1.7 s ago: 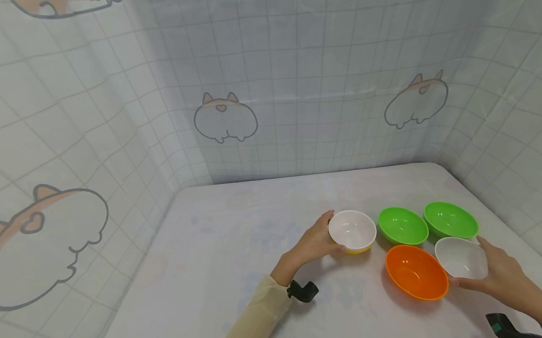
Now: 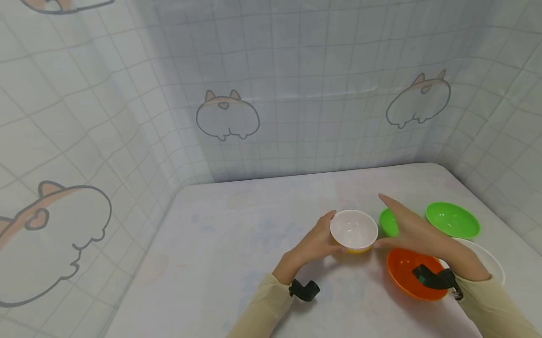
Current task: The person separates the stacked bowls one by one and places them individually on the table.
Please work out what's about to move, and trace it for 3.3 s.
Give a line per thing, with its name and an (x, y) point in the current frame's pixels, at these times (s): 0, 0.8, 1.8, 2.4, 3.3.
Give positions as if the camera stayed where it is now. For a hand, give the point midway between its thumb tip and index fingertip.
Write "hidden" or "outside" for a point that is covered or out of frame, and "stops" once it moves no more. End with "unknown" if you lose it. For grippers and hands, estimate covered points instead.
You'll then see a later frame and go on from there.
small white bowl: (354, 230) (351, 229) (353, 224) (376, 227) (431, 243)
right hand: (371, 221) (345, 230) (346, 224) (368, 228) (425, 241)

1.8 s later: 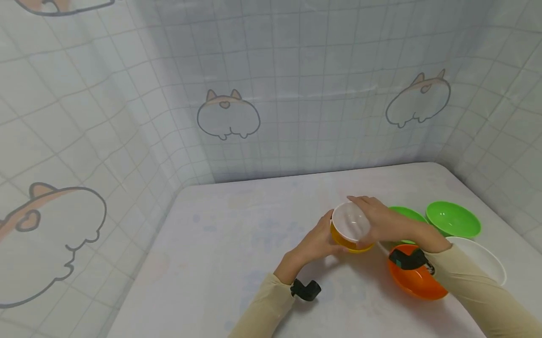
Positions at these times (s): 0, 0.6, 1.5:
small white bowl: (353, 223) (375, 225) (431, 241)
right hand: (346, 222) (368, 226) (424, 239)

